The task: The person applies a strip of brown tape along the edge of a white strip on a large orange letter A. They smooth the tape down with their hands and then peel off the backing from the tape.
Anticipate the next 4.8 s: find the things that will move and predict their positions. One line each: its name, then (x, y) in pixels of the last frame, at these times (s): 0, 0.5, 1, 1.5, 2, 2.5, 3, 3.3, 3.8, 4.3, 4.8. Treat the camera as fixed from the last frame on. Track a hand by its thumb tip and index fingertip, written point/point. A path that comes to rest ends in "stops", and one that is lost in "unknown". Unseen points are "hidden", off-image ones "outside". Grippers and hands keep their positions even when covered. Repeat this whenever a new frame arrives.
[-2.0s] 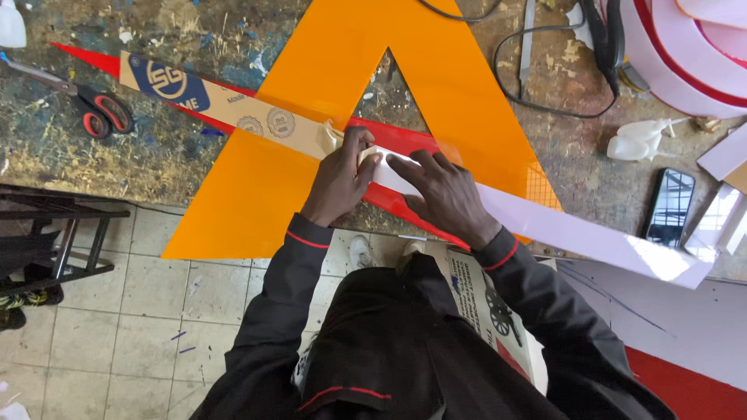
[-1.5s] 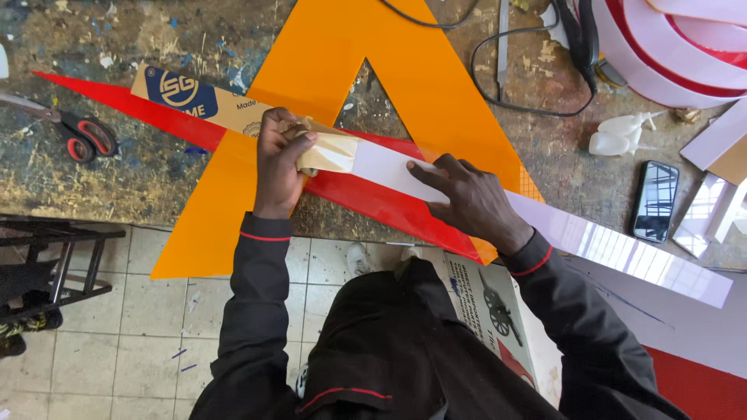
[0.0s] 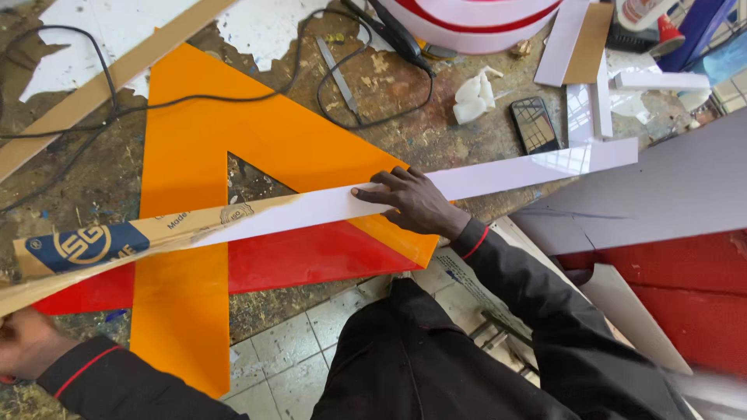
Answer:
long white acrylic strip: (338, 204) (378, 189) (416, 248) (443, 188) (416, 191) (387, 196) (413, 185) stops
torn, crumpled brown backing paper: hidden (188, 285) (347, 224) (343, 163) (289, 179) (252, 210) (194, 251) (287, 210) (337, 176) (333, 173) (360, 207)
brown backing paper with blue logo: (105, 241) (105, 241) (219, 325) (208, 211) (210, 221) stops
right hand: (387, 213)/(354, 192) (367, 219)/(350, 188) (338, 237)/(319, 225) (333, 181)/(321, 166) (273, 200)/(258, 186) (284, 238)/(270, 189) (289, 225)/(270, 221) (307, 172)/(274, 173) (332, 173)/(317, 160) (359, 185)/(334, 157) (346, 209)/(338, 199)

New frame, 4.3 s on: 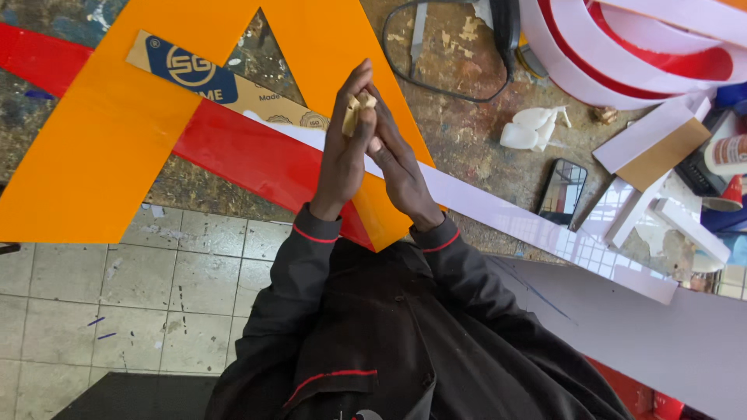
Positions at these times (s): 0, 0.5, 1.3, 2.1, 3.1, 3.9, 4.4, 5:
torn, crumpled brown backing paper: (356, 112) (360, 164) hidden hidden hidden hidden hidden hidden
left hand: (371, 122)/(366, 74) (349, 166)/(381, 142) (290, 99)/(276, 65) (296, 97)/(278, 65) (293, 99)/(276, 67) stops
right hand: (373, 143)/(367, 97) (344, 157)/(343, 142) (393, 142)/(389, 141) (376, 140)/(381, 145) (375, 138)/(365, 142) (377, 134)/(368, 142) (385, 139)/(372, 140) (371, 149)/(357, 139)

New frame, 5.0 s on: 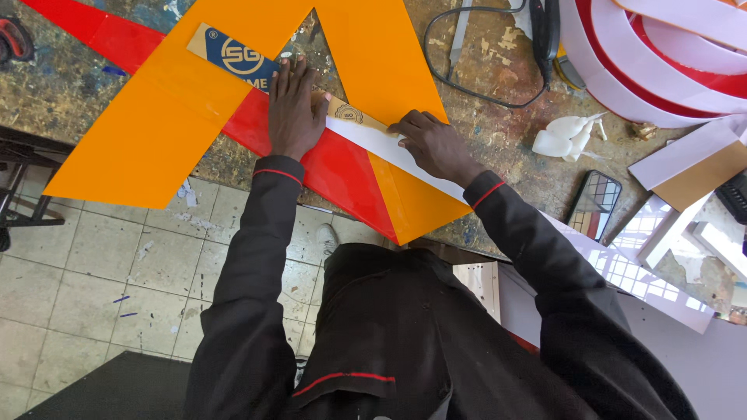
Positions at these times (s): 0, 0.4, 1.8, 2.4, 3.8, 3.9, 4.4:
long white acrylic strip: (449, 184) (449, 185) (436, 159) (449, 179) (462, 185) (457, 178) (437, 181)
left hand: (334, 93)/(323, 65) (334, 91)/(322, 65) (338, 113)/(320, 108) (336, 109)/(319, 91) (308, 110)/(302, 100) (308, 110)/(303, 102) (308, 111)/(301, 107)
right hand: (403, 146)/(390, 135) (402, 131)/(394, 132) (365, 82)/(361, 82) outside (347, 123)/(353, 128) (346, 122)/(354, 129) (339, 117)/(347, 124)

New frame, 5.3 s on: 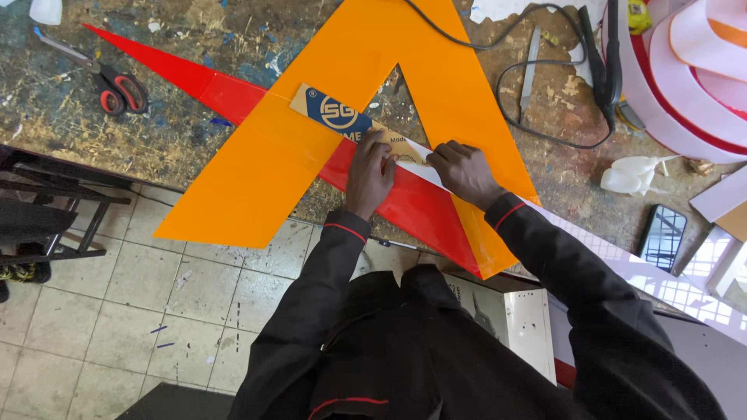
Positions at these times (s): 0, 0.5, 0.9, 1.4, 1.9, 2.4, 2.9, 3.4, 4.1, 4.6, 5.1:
long white acrylic strip: (537, 216) (542, 220) (545, 222) (545, 222) (543, 225) (547, 221) (552, 221) (548, 221) (538, 218) stops
brown backing paper with blue logo: (349, 120) (349, 123) (350, 125) (350, 124) (350, 125) (355, 117) (360, 111) stops
left hand: (399, 158)/(394, 155) (398, 159)/(394, 156) (399, 157)/(393, 155) (398, 159)/(394, 157) (381, 154)/(382, 149) (388, 161)/(391, 159) (398, 164)/(397, 157) stops
right hand: (426, 164)/(433, 169) (426, 167)/(434, 170) (426, 167)/(433, 168) (422, 167)/(431, 168) (421, 169)/(429, 169) (430, 164)/(433, 162) (429, 155)/(432, 156) stops

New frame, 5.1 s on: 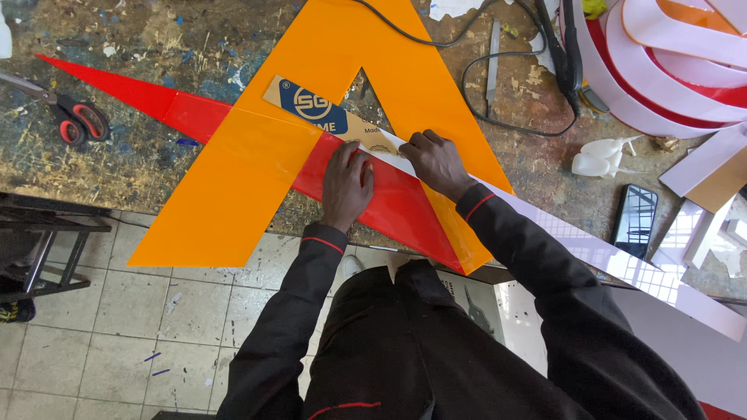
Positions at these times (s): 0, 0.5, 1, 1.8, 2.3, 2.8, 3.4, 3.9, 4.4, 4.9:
long white acrylic strip: (514, 205) (528, 212) (516, 205) (512, 216) (509, 213) (508, 212) (506, 217) (503, 214) (494, 212) (495, 213)
brown backing paper with blue logo: (326, 113) (326, 114) (326, 113) (320, 123) (316, 122) (318, 125) (314, 124) stops
left hand: (372, 166)/(371, 159) (369, 165)/(369, 161) (371, 167)/(370, 148) (394, 152)/(392, 153) (374, 135)/(373, 139) (391, 154)/(375, 157) (376, 139)/(366, 156) (373, 127)/(363, 150) (368, 164)/(348, 149) (379, 158)/(357, 148)
right hand: (404, 152)/(405, 156) (404, 157)/(405, 158) (405, 149)/(397, 155) (392, 156)/(394, 152) (388, 165)/(385, 159) (405, 157)/(391, 157) (388, 150)/(376, 152) (363, 146)/(357, 140) (360, 140)/(355, 136) (361, 139)/(356, 141)

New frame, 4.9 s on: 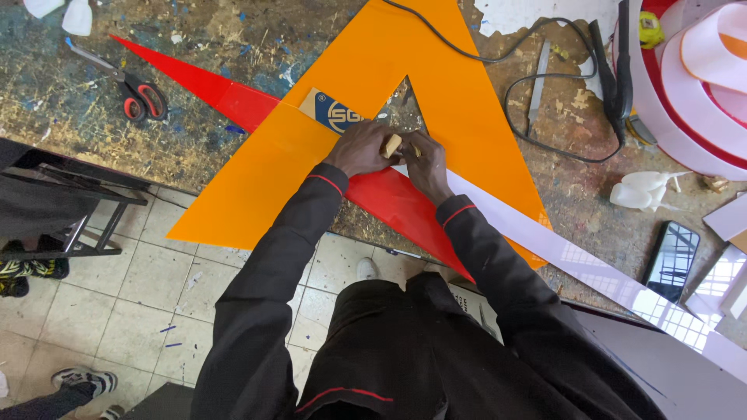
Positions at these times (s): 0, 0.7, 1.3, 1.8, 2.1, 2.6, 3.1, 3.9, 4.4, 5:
brown backing paper with blue logo: (353, 123) (355, 114) (341, 101) (331, 101) (331, 101) (335, 100) (349, 110) (343, 104) (333, 99) (343, 101)
left hand: (414, 162)/(393, 151) (400, 137)/(386, 143) (391, 114)/(380, 113) (354, 88)/(350, 89) (339, 82)/(347, 77) (372, 120)/(362, 128) (380, 130)/(354, 136) (368, 118)/(351, 128) (358, 109)/(346, 123) (371, 119)/(344, 133)
right hand: (399, 142)/(394, 144) (394, 141)/(398, 130) (387, 147)/(382, 139) (374, 150)/(359, 131) (372, 149)/(359, 133) (377, 148)/(354, 128) (377, 142)/(365, 140) stops

